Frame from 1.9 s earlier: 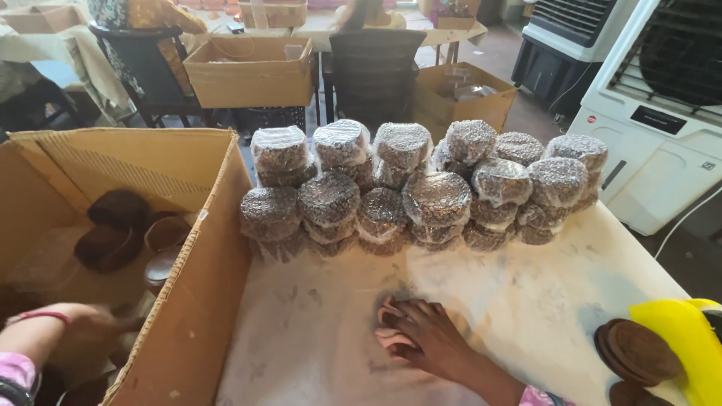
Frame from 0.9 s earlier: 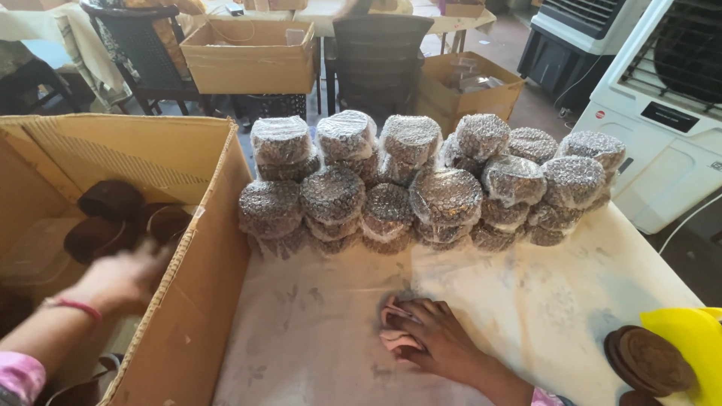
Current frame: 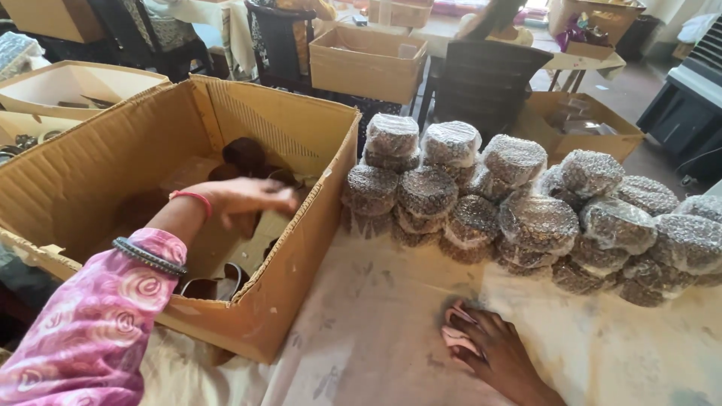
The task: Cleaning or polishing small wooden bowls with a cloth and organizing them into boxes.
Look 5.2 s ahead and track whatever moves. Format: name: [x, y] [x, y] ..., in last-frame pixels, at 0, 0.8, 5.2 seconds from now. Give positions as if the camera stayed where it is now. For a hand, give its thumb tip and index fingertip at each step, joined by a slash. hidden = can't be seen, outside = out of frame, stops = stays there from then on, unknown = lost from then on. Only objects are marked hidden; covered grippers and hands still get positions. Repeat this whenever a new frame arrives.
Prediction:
dark curved wooden bowl: [276, 189] [263, 246] [263, 246]
left hand: [295, 187]/[292, 195] [220, 202]/[206, 194] [220, 190]/[220, 185]

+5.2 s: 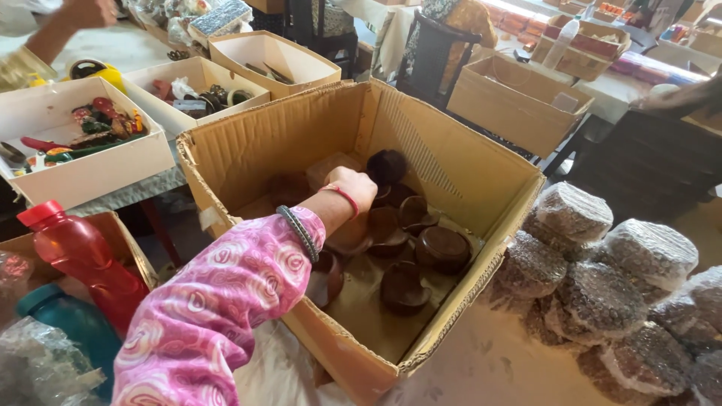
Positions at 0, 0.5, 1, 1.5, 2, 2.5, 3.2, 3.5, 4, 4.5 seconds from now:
small wavy-rimmed wooden bowl: [387, 231] [393, 233] [406, 219] [608, 347] outside outside outside outside outside outside
left hand: [362, 198]/[363, 192] [390, 260]/[403, 245] [395, 219]/[392, 223] [559, 369]/[581, 361] outside outside outside outside outside outside

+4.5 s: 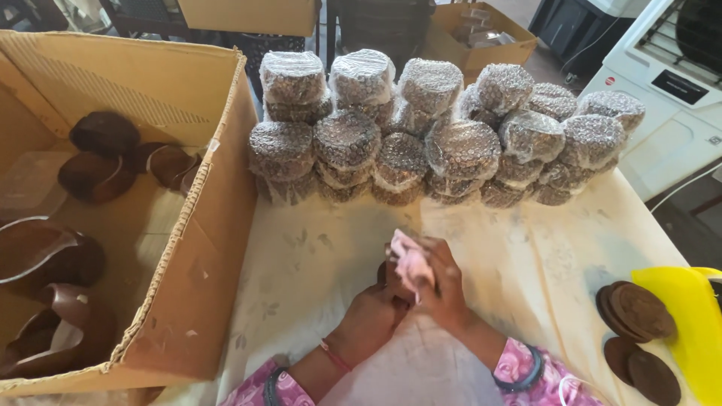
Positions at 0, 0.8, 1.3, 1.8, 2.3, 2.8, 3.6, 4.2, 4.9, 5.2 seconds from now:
pink cloth: [411, 261] [408, 256] [426, 250] [385, 287] [422, 259] [412, 272] [379, 271] [384, 276] [383, 304] [379, 299]
small wavy-rimmed wooden bowl: [396, 280] [396, 279] [399, 282] [399, 261] [386, 260] [379, 257] [375, 270] [384, 265] [379, 266] [376, 264]
left hand: [402, 310]/[409, 303] [404, 307]/[407, 303] [406, 317]/[415, 276] [411, 306]/[402, 265] [397, 283]/[380, 248] [403, 285]/[355, 220] [361, 246]/[376, 228] [372, 256]/[384, 235] [369, 253]/[377, 228] [367, 249]/[380, 231]
right hand: [412, 268]/[407, 243] [404, 270]/[400, 243] [422, 247]/[414, 246] [381, 313]/[365, 288] [415, 251]/[410, 252] [412, 259]/[407, 274] [380, 287]/[381, 264] [391, 290]/[379, 265] [381, 292]/[378, 284] [382, 299]/[376, 292]

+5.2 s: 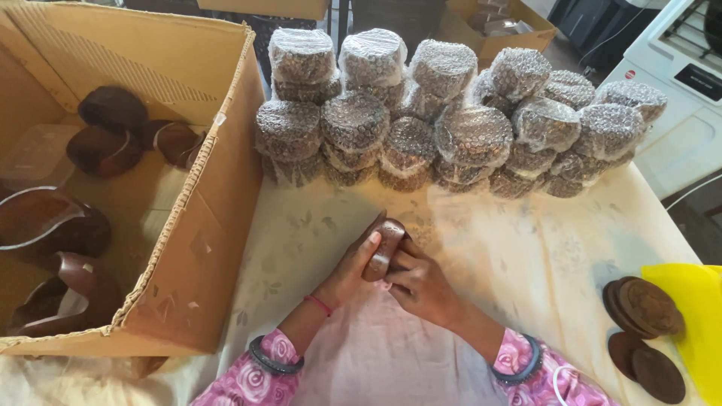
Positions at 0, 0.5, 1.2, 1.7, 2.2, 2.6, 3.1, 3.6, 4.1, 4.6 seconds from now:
pink cloth: [385, 284] [387, 285] [428, 253] [413, 228] [413, 237] [418, 234] [416, 236] [407, 244] [422, 233] [427, 225]
small wavy-rimmed wooden bowl: [384, 249] [387, 250] [383, 244] [401, 257] [394, 249] [394, 251] [399, 260] [410, 248] [405, 252] [410, 238]
left hand: [375, 234]/[389, 216] [383, 237]/[384, 213] [370, 227]/[380, 207] [412, 281]/[399, 215] [400, 273]/[391, 211] [388, 277]/[386, 209] [392, 260]/[403, 242] [393, 261]/[395, 247] [398, 264]/[399, 231] [421, 262]/[414, 219]
right hand: [388, 284]/[383, 277] [395, 287]/[387, 274] [429, 253]/[417, 253] [420, 244]/[409, 225] [416, 237]/[409, 223] [412, 245]/[409, 222] [416, 250]/[408, 223] [396, 273]/[382, 259] [426, 254]/[417, 216] [425, 237]/[421, 200]

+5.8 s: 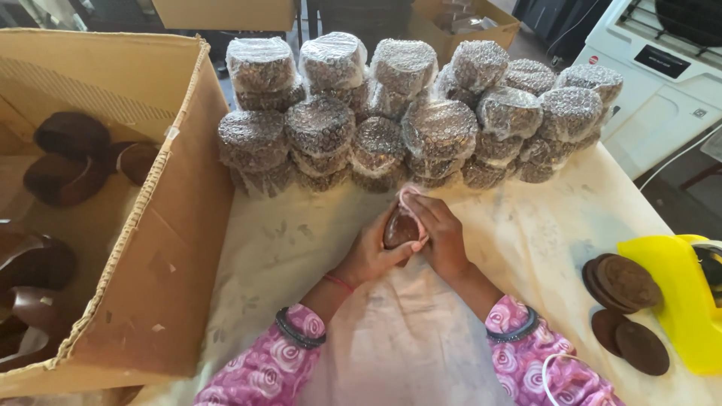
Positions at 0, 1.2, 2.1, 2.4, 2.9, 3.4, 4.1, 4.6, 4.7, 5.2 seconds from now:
pink cloth: [413, 213] [428, 221] [395, 257] [391, 261] [411, 207] [419, 216] [425, 218] [409, 216] [410, 215] [391, 243]
small wavy-rimmed wooden bowl: [400, 231] [408, 238] [385, 228] [383, 226] [383, 222] [399, 238] [390, 221] [390, 222] [390, 222] [399, 221]
left hand: [417, 250]/[401, 198] [409, 249]/[404, 207] [383, 215]/[382, 188] [385, 221]/[376, 186] [363, 203]/[389, 200] [400, 224]/[414, 217] [371, 203]/[402, 204] [373, 203]/[407, 209] [374, 204]/[403, 205] [382, 205]/[415, 208]
right hand: [406, 234]/[407, 198] [412, 228]/[413, 206] [395, 248]/[391, 224] [391, 266]/[385, 252] [415, 226]/[422, 183] [422, 223]/[422, 199] [420, 222]/[427, 205] [403, 235]/[410, 200] [404, 232]/[412, 206] [404, 254]/[387, 233]

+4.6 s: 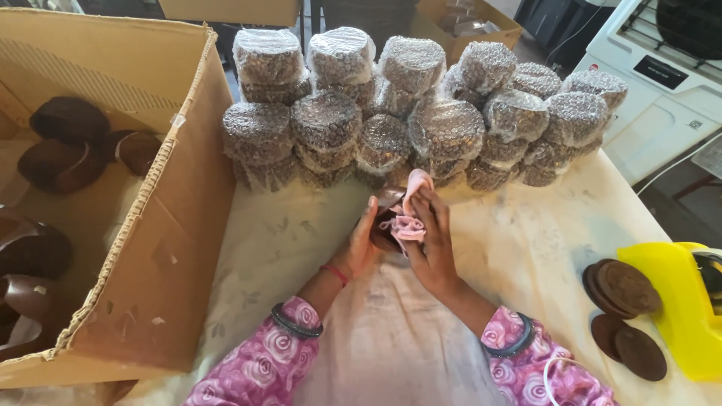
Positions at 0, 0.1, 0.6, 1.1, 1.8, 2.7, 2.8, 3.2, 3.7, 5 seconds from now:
pink cloth: [410, 214] [410, 214] [389, 241] [394, 236] [403, 245] [399, 256] [405, 249] [402, 212] [420, 212] [440, 197]
small wavy-rimmed wooden bowl: [389, 220] [389, 220] [398, 219] [392, 223] [396, 213] [393, 222] [394, 217] [390, 238] [393, 229] [391, 220]
left hand: [373, 201]/[406, 207] [373, 202]/[402, 204] [382, 203]/[414, 207] [379, 201]/[406, 205] [387, 209]/[401, 193] [388, 207]/[414, 209] [386, 206]/[411, 209] [385, 213]/[405, 210] [389, 216]/[409, 211] [391, 218]/[385, 205]
right hand: [403, 234]/[411, 198] [404, 231]/[413, 204] [402, 252]/[386, 231] [403, 240]/[399, 223] [407, 233]/[404, 217] [401, 254]/[395, 252] [412, 246]/[407, 245] [411, 235]/[400, 209] [418, 221]/[415, 196] [435, 210]/[438, 194]

